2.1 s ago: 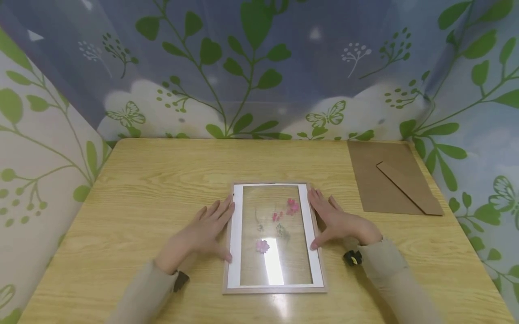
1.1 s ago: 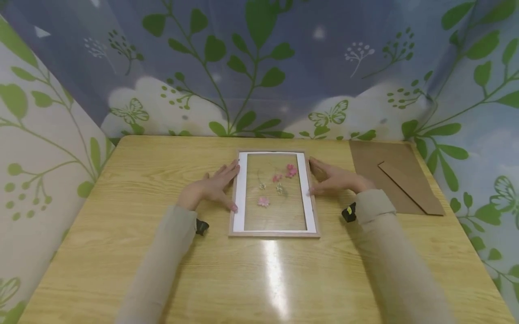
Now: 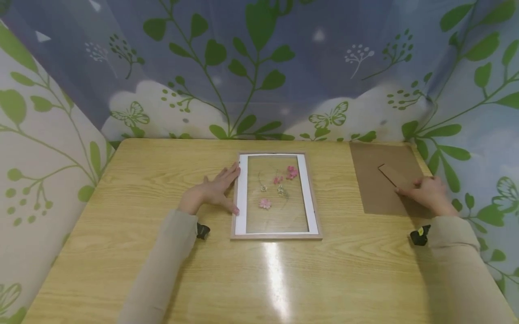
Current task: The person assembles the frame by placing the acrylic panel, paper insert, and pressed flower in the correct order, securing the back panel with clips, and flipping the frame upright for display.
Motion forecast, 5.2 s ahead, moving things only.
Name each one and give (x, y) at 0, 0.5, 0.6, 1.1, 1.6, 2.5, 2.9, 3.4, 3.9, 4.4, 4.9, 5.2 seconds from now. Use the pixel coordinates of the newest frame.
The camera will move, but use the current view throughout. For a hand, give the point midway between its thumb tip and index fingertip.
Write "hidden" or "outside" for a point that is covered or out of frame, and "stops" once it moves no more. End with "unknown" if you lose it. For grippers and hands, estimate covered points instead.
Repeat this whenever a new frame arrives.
brown back panel with stand: (392, 178) (388, 187) (388, 189) (385, 191) (374, 179) (287, 190) (279, 193) (275, 194) stops
right hand: (399, 187) (396, 195) (398, 194) (395, 195) (384, 183) (305, 193) (293, 195) (288, 195) (286, 195) (286, 195) (285, 195) (292, 202)

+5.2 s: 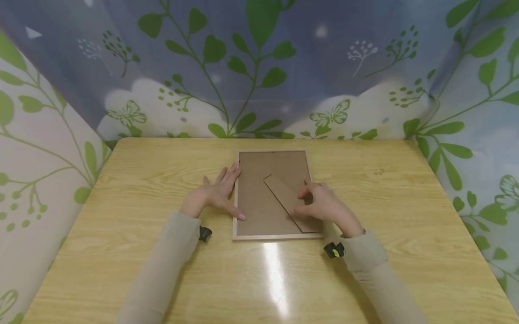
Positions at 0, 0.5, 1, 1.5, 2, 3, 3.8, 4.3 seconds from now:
right hand: (293, 202) (296, 209) (296, 207) (299, 208) (289, 162) (273, 152) stops

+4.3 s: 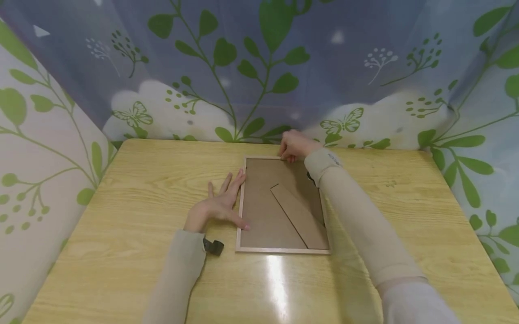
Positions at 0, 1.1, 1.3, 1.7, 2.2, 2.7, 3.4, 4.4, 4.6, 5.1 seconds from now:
right hand: (280, 158) (281, 158) (281, 158) (281, 159) (281, 159) (282, 160) (281, 160) (282, 160) (282, 160) (260, 164)

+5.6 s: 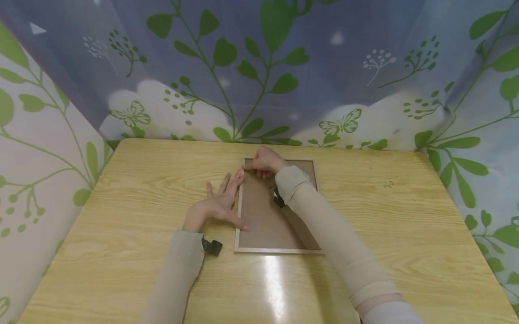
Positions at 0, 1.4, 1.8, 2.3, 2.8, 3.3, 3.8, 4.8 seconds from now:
right hand: (250, 170) (266, 167) (304, 182) (324, 221) (324, 224) (324, 223) (316, 203) (287, 204)

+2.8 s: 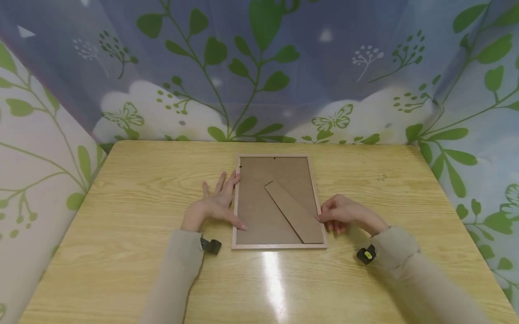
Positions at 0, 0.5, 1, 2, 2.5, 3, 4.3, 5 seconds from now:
wooden picture frame with pressed flowers: (277, 200) (277, 200) (277, 200) (277, 200) (277, 201) (280, 188) (286, 145) (288, 153)
brown back panel with stand: (277, 200) (277, 200) (277, 200) (277, 200) (277, 200) (280, 188) (287, 146) (288, 155)
right hand: (319, 219) (320, 218) (311, 199) (283, 200) (285, 200) (287, 192) (291, 174) (289, 185)

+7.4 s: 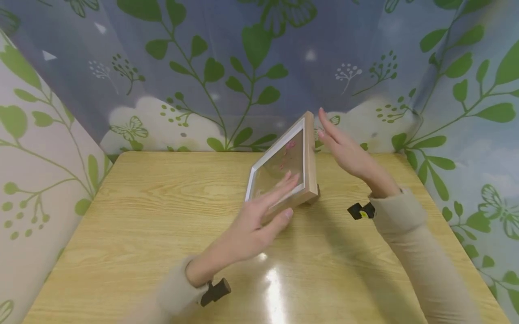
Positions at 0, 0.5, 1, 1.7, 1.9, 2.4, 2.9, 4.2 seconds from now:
wooden picture frame with pressed flowers: (281, 168) (280, 177) (280, 176) (283, 176) (280, 175) (275, 172) (276, 169) (273, 161)
brown back panel with stand: (283, 168) (281, 177) (281, 176) (283, 176) (280, 175) (275, 172) (276, 169) (273, 161)
left hand: (293, 190) (284, 125) (281, 124) (244, 134) (236, 141) (232, 165) (234, 179) (235, 171)
right hand: (316, 124) (295, 230) (292, 223) (325, 176) (324, 164) (317, 152) (315, 175) (313, 163)

